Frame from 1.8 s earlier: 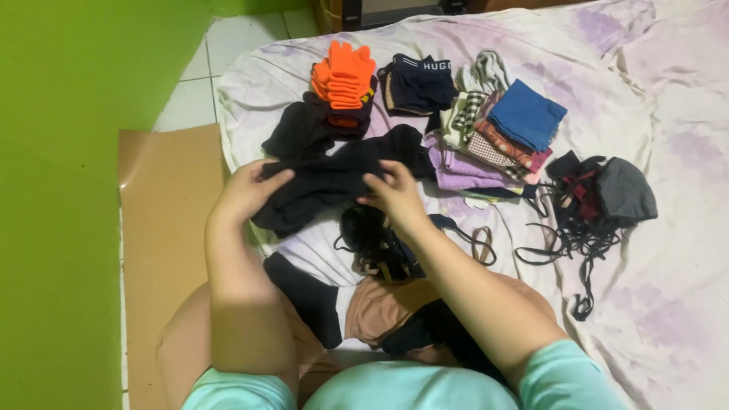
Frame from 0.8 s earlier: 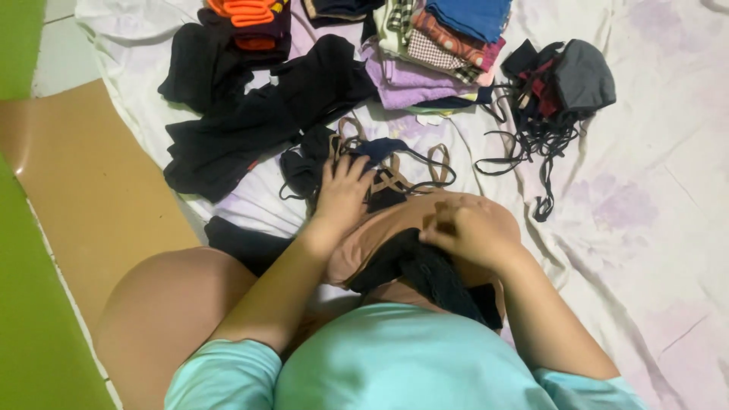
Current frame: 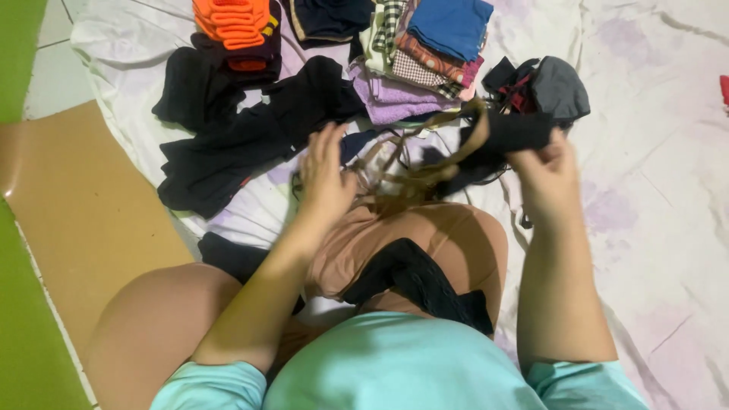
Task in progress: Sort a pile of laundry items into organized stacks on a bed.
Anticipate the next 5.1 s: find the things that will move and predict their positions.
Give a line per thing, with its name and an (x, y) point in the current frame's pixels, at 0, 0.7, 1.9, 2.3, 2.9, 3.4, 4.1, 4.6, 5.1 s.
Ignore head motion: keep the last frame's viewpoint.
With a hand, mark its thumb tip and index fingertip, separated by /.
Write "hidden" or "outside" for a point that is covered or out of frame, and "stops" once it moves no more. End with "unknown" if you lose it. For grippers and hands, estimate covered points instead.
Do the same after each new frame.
black cable-patterned sock: (496, 142) (426, 171) (346, 175) (353, 158) (377, 165) (373, 184) (349, 156) (383, 109) (415, 125)
black cable-patterned sock: (410, 273) (410, 273) (455, 149) (495, 141) (439, 153) (400, 178) (384, 201) (404, 103) (433, 131)
bunch of brown shoelaces: (416, 169) (421, 199) stops
black face mask with ties: (353, 193) (330, 212) stops
left hand: (356, 174)/(345, 127) (410, 190)/(421, 189) (352, 156)/(355, 143) (343, 156)/(358, 136) (360, 149)/(379, 132) (358, 152)/(387, 133) (325, 139)/(347, 116) (377, 190)/(375, 157) (369, 182)/(378, 168)
right hand: (504, 151)/(507, 133) (469, 139)/(468, 141) (483, 187)/(486, 135) (589, 176)/(607, 128) (449, 155)/(475, 135) (417, 157)/(439, 104) (419, 204)/(419, 175) (434, 46)/(449, 19) (505, 37)/(525, 20)

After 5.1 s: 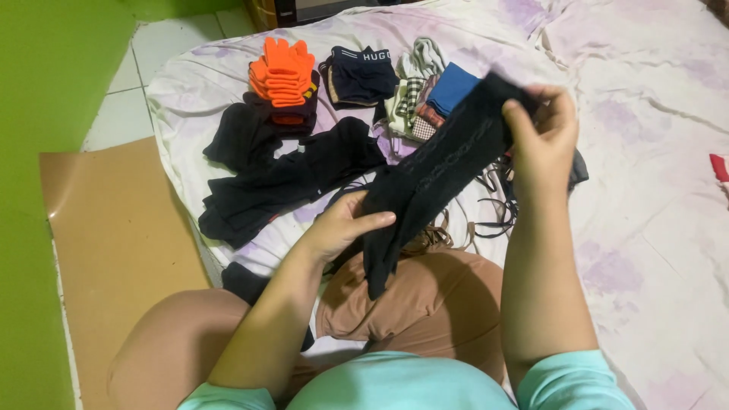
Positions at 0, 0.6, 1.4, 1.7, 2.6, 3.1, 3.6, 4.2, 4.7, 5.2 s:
black cable-patterned sock: (433, 169) (400, 203) (302, 192) (278, 156) (271, 181) stops
black cable-patterned sock: (447, 177) (409, 205) (309, 193) (279, 156) (277, 183) stops
bunch of brown shoelaces: (435, 236) (435, 236) (435, 236) (435, 236) (405, 225) (420, 217) (400, 205) (398, 203) (440, 206) (387, 197)
left hand: (388, 217)/(397, 205) (400, 209)/(404, 194) (293, 201)/(293, 186) (283, 169)/(262, 141) (355, 199)/(353, 191) (383, 234)/(386, 221) (343, 173)/(351, 167) (344, 213)/(354, 204) (360, 227)/(353, 222) (189, 165)/(184, 146)
right hand: (507, 106)/(523, 94) (402, 246)/(400, 219) (343, 191)/(340, 174) (291, 161)/(294, 136) (423, 248)/(429, 240) (430, 207)/(429, 214) (406, 244)/(409, 234) (445, 202)/(447, 186) (517, 186)/(499, 200) (587, 170)/(571, 176)

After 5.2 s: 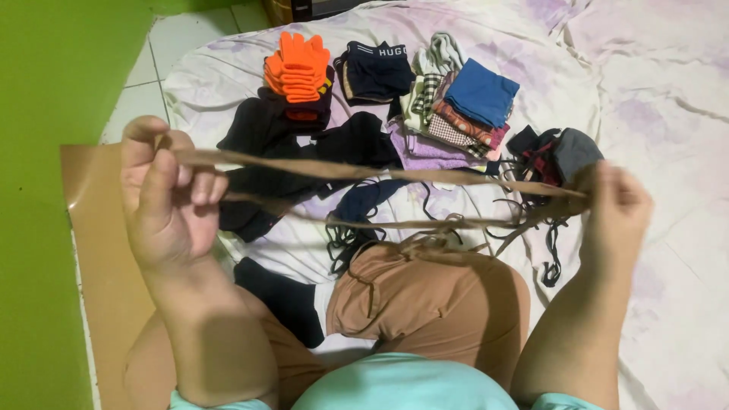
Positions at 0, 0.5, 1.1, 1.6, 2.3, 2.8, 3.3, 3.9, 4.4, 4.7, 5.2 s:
bunch of brown shoelaces: (382, 194) (378, 214) (373, 190) (356, 228) (403, 189) (381, 212) (381, 192) (376, 213) (393, 197) (350, 217) (377, 198)
left hand: (185, 160)/(181, 141) (340, 214)/(358, 184) (34, 180)/(67, 202) (150, 201)/(125, 169) (317, 181)/(331, 185) (345, 193)/(321, 151) (327, 181)/(336, 183) (379, 233)/(366, 180) (374, 197)/(383, 194) (310, 157)/(307, 143) (378, 170)/(404, 164)
right hand: (599, 166)/(581, 172) (414, 233)/(404, 216) (601, 158)/(609, 163) (598, 181)/(596, 190) (498, 196)/(494, 185) (456, 218)/(460, 221) (445, 224)/(445, 231) (400, 224)/(396, 217) (440, 211)/(444, 216) (481, 180)/(473, 185) (409, 243)/(397, 234)

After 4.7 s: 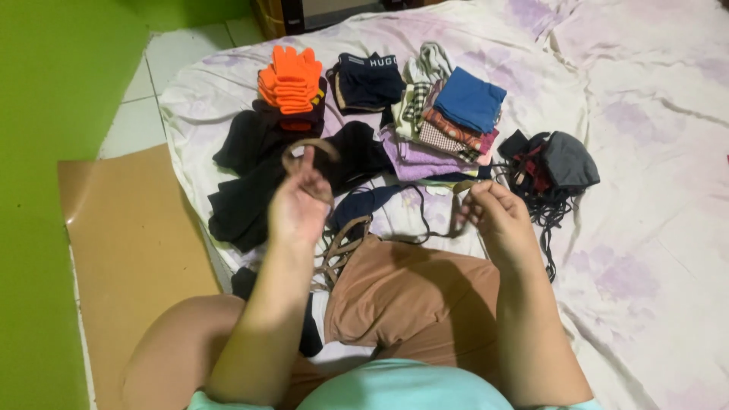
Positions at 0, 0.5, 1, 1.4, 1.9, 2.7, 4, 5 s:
bunch of brown shoelaces: (347, 233) (375, 213) (370, 225) (381, 225) (384, 244) (358, 261) (368, 248) (402, 233)
left hand: (309, 170)/(306, 157) (376, 183)/(400, 177) (418, 241)/(421, 252) (411, 254)/(419, 237) (388, 196)/(403, 195) (341, 255)/(338, 249) (380, 202)/(400, 201) (401, 206)/(415, 214)
right hand: (476, 191)/(468, 196) (407, 254)/(395, 244) (430, 216)/(411, 209) (418, 229)/(410, 217) (420, 241)/(405, 238) (465, 204)/(460, 194) (396, 255)/(392, 253) (421, 229)/(424, 225)

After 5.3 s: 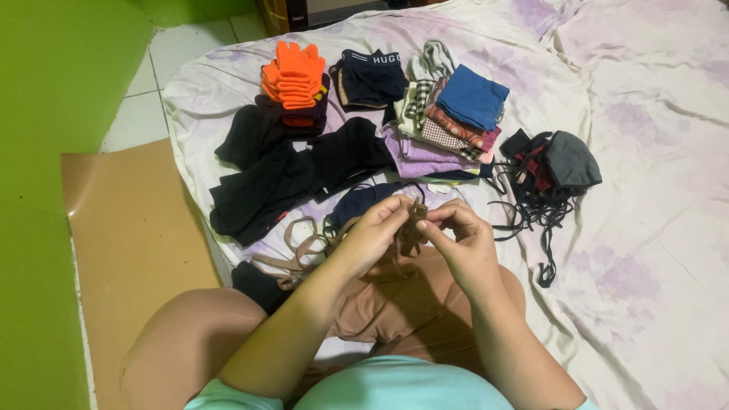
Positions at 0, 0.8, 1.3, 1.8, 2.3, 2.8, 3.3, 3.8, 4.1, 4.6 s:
bunch of brown shoelaces: (408, 230) (411, 202) (359, 207) (377, 237) (430, 226) (423, 213) (390, 279) (464, 224) (457, 213) (470, 264)
left hand: (407, 205)/(418, 214) (329, 206)/(333, 230) (159, 211)/(182, 238) (296, 206)/(309, 220) (345, 228)/(346, 247) (210, 196)/(241, 213) (318, 176)/(324, 164) (372, 248)/(385, 211) (225, 216)/(241, 190) (292, 221)/(274, 186)
right hand: (422, 227)/(426, 220) (640, 172)/(640, 179) (683, 206)/(682, 208) (662, 210)/(653, 206) (485, 205)/(476, 201) (603, 185)/(590, 188) (468, 214)/(464, 197) (590, 153)/(575, 168) outside/(719, 191) (726, 153)/(698, 191)

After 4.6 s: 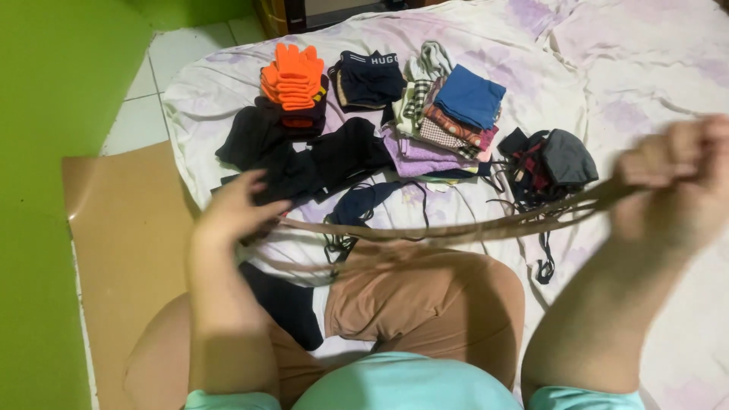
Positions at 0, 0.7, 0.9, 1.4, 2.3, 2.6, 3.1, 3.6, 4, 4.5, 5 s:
bunch of brown shoelaces: (456, 232) (387, 189) (349, 181) (377, 201) (496, 172) (510, 207) (501, 208) (503, 198) stops
navy face mask with ties: (360, 204) (360, 204) (360, 204) (360, 204) (360, 204) (360, 204) (360, 204) (360, 204) (398, 188) (417, 170) (418, 157)
left hand: (288, 209)/(271, 175) (330, 185)/(339, 204) (307, 157)/(335, 173) (379, 186)/(366, 189) (395, 192)/(397, 195) (425, 245)/(421, 237) (394, 223)/(399, 205) (392, 213)/(395, 191) (379, 203)/(378, 176) (387, 201)/(386, 184) (376, 189)/(375, 166)
right hand: (712, 136)/(685, 174) (551, 173)/(543, 183) (442, 207)/(440, 211) (352, 266)/(363, 207) (526, 168)/(494, 145) (542, 166)/(524, 173) (487, 214)/(521, 189) (423, 202)/(422, 184) (387, 202)/(381, 186) (453, 185)/(463, 180) (438, 188)/(451, 179)

